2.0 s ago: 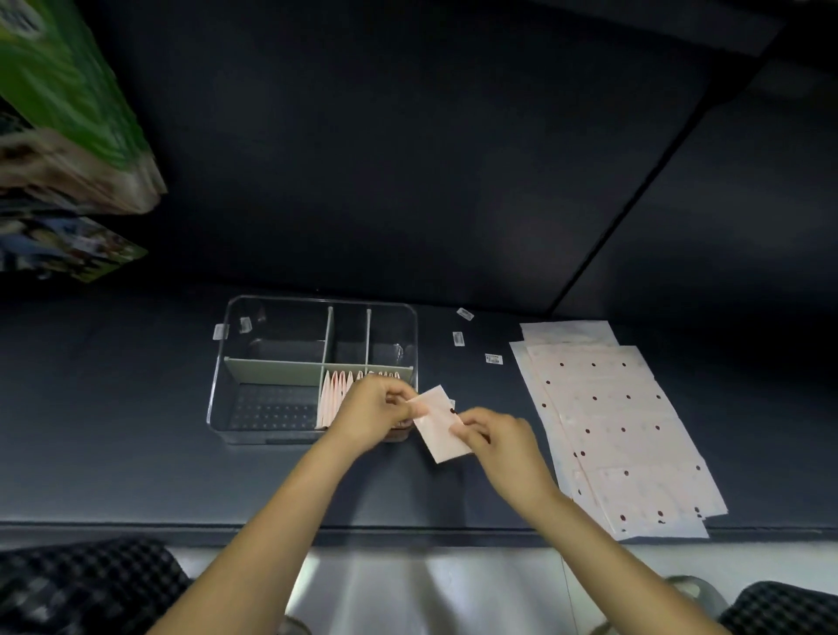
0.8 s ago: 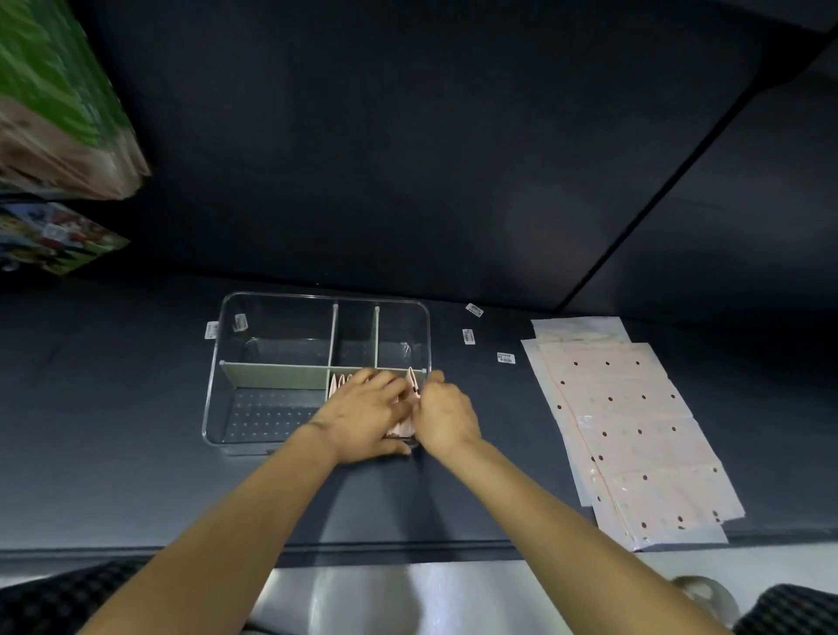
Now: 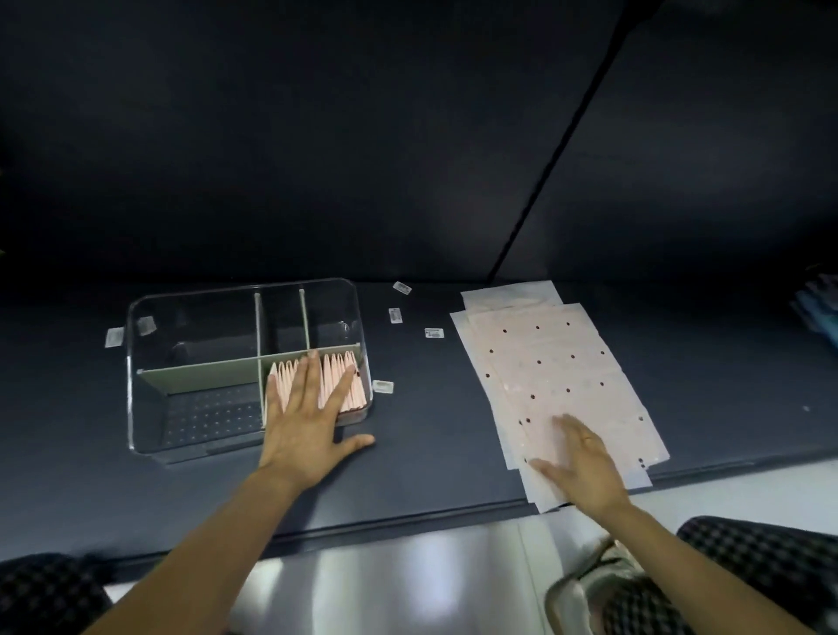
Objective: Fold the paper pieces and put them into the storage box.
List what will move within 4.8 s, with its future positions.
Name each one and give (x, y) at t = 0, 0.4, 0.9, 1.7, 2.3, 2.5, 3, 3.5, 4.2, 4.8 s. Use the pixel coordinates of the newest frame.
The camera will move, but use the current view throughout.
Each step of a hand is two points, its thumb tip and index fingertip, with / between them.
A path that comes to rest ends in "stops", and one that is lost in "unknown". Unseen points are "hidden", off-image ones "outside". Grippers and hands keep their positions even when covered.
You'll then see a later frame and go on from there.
pink polka-dot bag: (567, 397) (570, 403) (560, 396) (480, 428) (471, 427) (476, 428) (477, 429) (482, 437) stops
left hand: (377, 433)/(345, 360) (389, 448)/(354, 374) (486, 500)/(489, 419) (427, 429)/(402, 397) (475, 522)/(451, 471) (476, 523)/(452, 470) (453, 484)/(448, 450) (430, 460)/(428, 455) (490, 480)/(475, 424) (481, 494)/(461, 432)
right hand: (533, 457)/(558, 419) (554, 449)/(544, 444) (487, 467)/(480, 467) (517, 390)/(550, 395) (520, 389)/(526, 395) (487, 467)/(482, 425) (528, 494)/(530, 471) (541, 441)/(548, 451) (531, 433)/(564, 439) (451, 466)/(456, 416)

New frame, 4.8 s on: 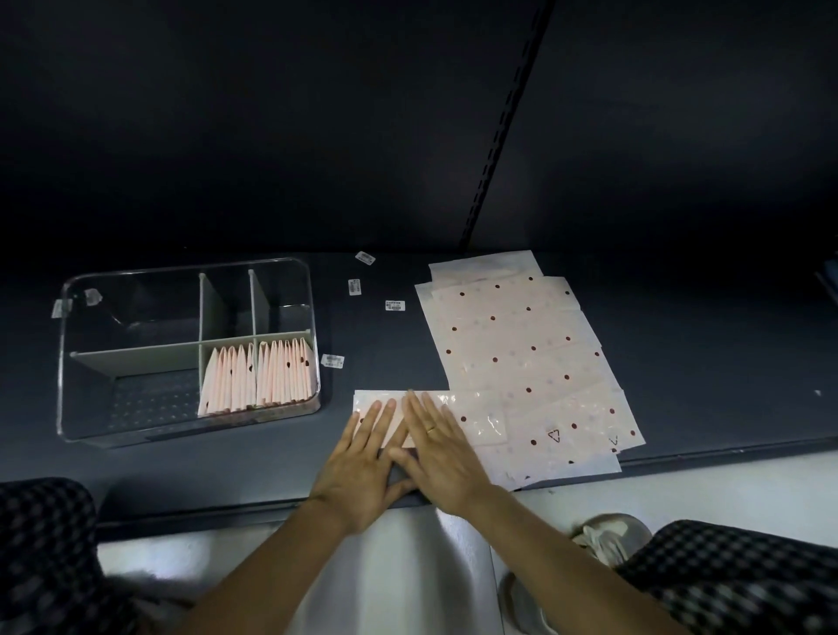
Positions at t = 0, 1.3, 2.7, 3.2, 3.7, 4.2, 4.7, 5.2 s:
pink polka-dot bag: (429, 416) (383, 473) (376, 438) (388, 445) (296, 386) (147, 267) (136, 301) (101, 315)
left hand: (420, 475)/(408, 410) (350, 528)/(380, 484) (356, 509)/(366, 464) (364, 460)/(377, 454) (259, 400)/(261, 396) (124, 321)/(124, 301) (102, 358)/(73, 330) (78, 343)/(74, 341)
right hand: (393, 445)/(405, 393) (391, 541)/(394, 456) (393, 452)/(411, 440) (415, 428)/(422, 431) (305, 358)/(321, 393) (148, 281)/(147, 271) (139, 302)/(151, 299) (77, 321)/(115, 342)

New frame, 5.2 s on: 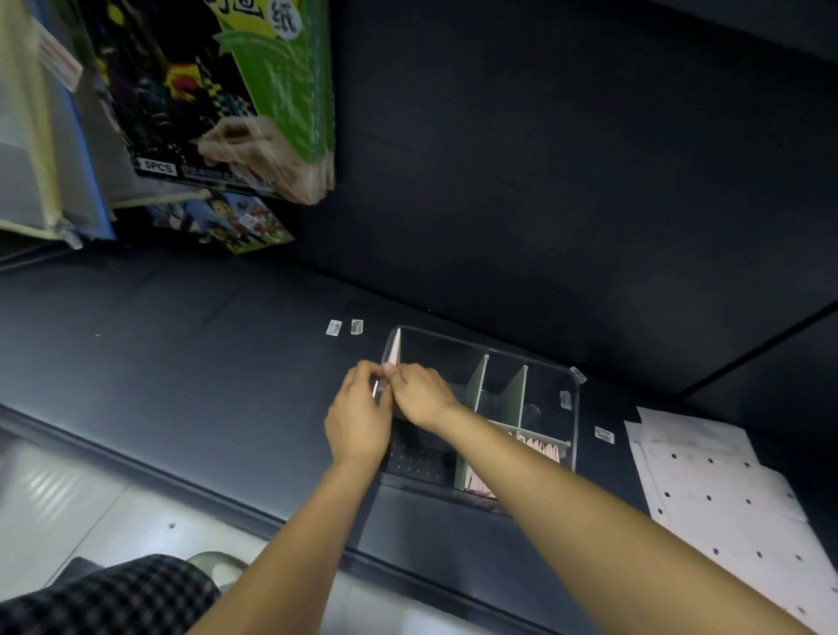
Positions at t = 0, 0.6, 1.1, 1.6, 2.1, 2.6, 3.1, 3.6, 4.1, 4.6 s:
pink polka-dot bag: (392, 356) (404, 338) (403, 367) stops
pink polka-dot bag: (736, 524) (736, 524) (736, 524) (734, 577) (645, 600) (618, 578) (608, 566) (620, 571) (615, 569) (614, 563)
left hand: (385, 379)/(381, 375) (442, 388)/(429, 356) outside/(595, 581) outside/(601, 583) outside (594, 571)/(579, 555) outside/(625, 600) outside/(626, 612) outside/(616, 602) outside/(606, 596)
right hand: (389, 359)/(389, 381) (571, 443)/(559, 429) outside/(749, 631) outside outside (712, 600)/(760, 634) (686, 569)/(723, 604) (677, 616)/(683, 573) outside/(696, 625) outside

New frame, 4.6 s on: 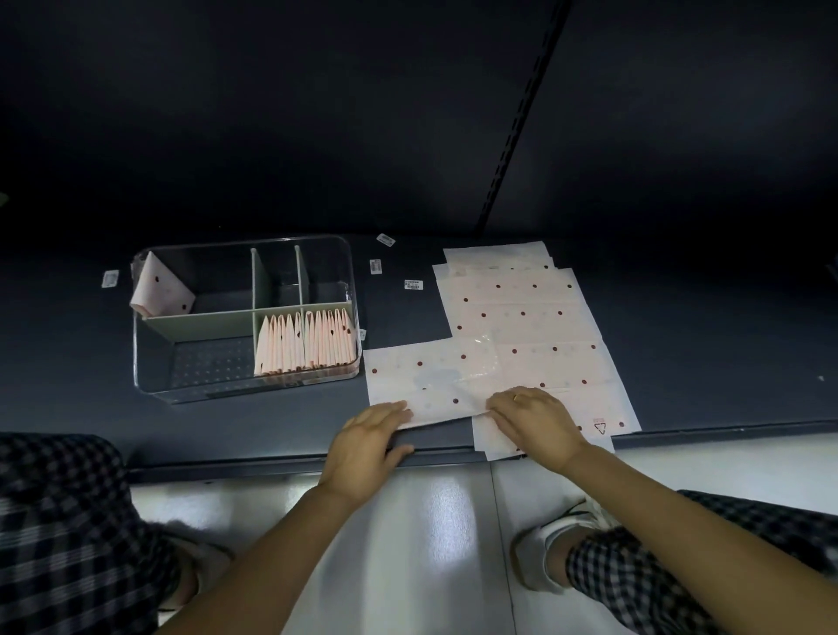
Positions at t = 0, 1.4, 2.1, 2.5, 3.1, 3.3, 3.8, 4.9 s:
pink polka-dot bag: (436, 384) (443, 395) (442, 397) (445, 408) (426, 429) (427, 434) (428, 417) (424, 388)
left hand: (411, 439)/(412, 409) (435, 444)/(413, 384) (431, 443)/(414, 382) (437, 446)/(442, 393) (422, 459)/(426, 405) (423, 471)/(427, 411) (383, 446)/(427, 412) (419, 417)/(420, 384)
right hand: (494, 412)/(497, 412) (432, 402)/(433, 367) (473, 389)/(477, 362) (475, 412)/(480, 398) (476, 428)/(486, 411) (452, 421)/(461, 451) (447, 428)/(457, 432) (439, 392)/(450, 409)

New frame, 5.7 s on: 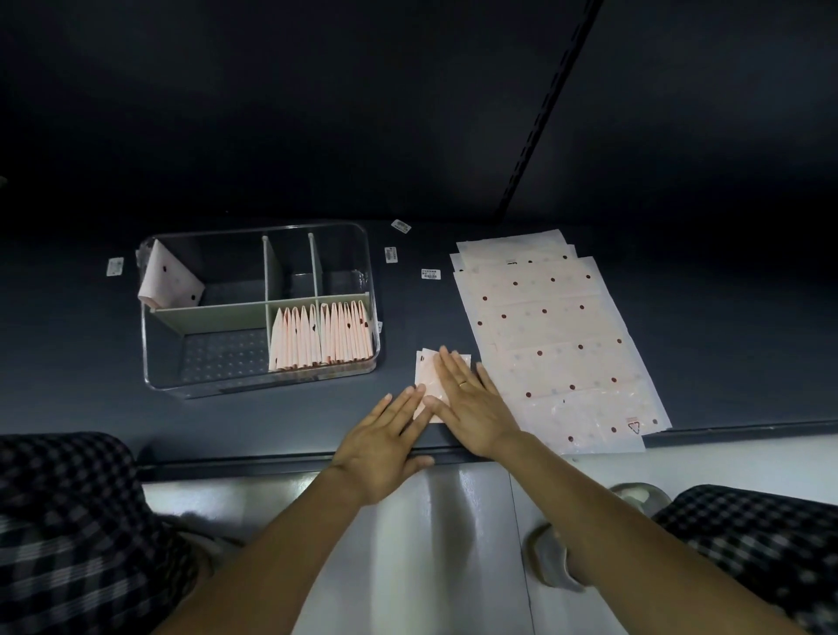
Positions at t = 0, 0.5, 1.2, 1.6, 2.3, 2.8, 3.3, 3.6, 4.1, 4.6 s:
pink polka-dot bag: (168, 279) (168, 279) (168, 279) (168, 279) (156, 269) (161, 268) (143, 269) (146, 272) stops
pink polka-dot bag: (443, 384) (441, 380) (267, 284) (231, 255) (200, 273) (191, 262) (174, 270) (178, 272) (185, 276) (185, 276)
left hand: (433, 452)/(430, 394) (431, 424)/(433, 395) (228, 278)/(225, 276) (134, 266)/(109, 243) (157, 282)/(138, 268) (155, 282)/(147, 276) (160, 281)/(149, 256) (202, 268)/(192, 237) (414, 442)/(420, 397) (452, 448)/(458, 377)
right hand: (426, 393)/(436, 350) (458, 413)/(459, 409) (270, 250)/(276, 269) (223, 237)/(226, 242) (189, 270)/(206, 268) (162, 267)/(172, 283) (169, 284)/(155, 271) (310, 297)/(290, 275) (548, 447)/(544, 394) (510, 401)/(507, 409)

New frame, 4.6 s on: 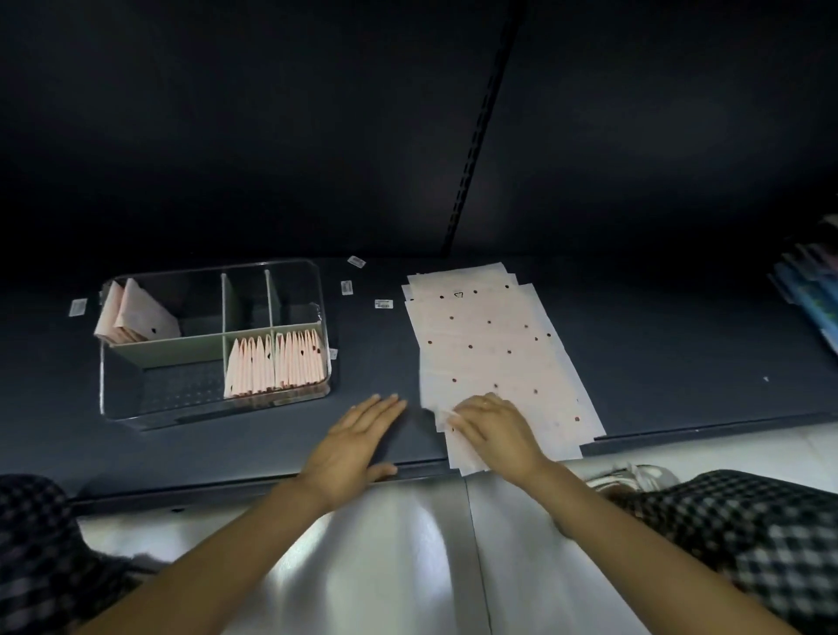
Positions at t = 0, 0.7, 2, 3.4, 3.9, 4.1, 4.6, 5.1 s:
pink polka-dot bag: (495, 369) (427, 409) (426, 404) (427, 408) (427, 406) (426, 406) (425, 403) (424, 410)
left hand: (400, 463)/(404, 395) (376, 386)/(374, 394) (409, 484)/(404, 424) (368, 411)/(367, 408) (378, 391)/(365, 365) (431, 435)/(417, 383) (420, 444)/(398, 390) (411, 448)/(401, 389)
right hand: (452, 415)/(452, 424) (482, 437)/(468, 411) (472, 391)/(487, 375) (478, 410)/(496, 421) (477, 390)/(488, 404) (478, 389)/(488, 401) (399, 416)/(401, 378) (465, 395)/(469, 365)

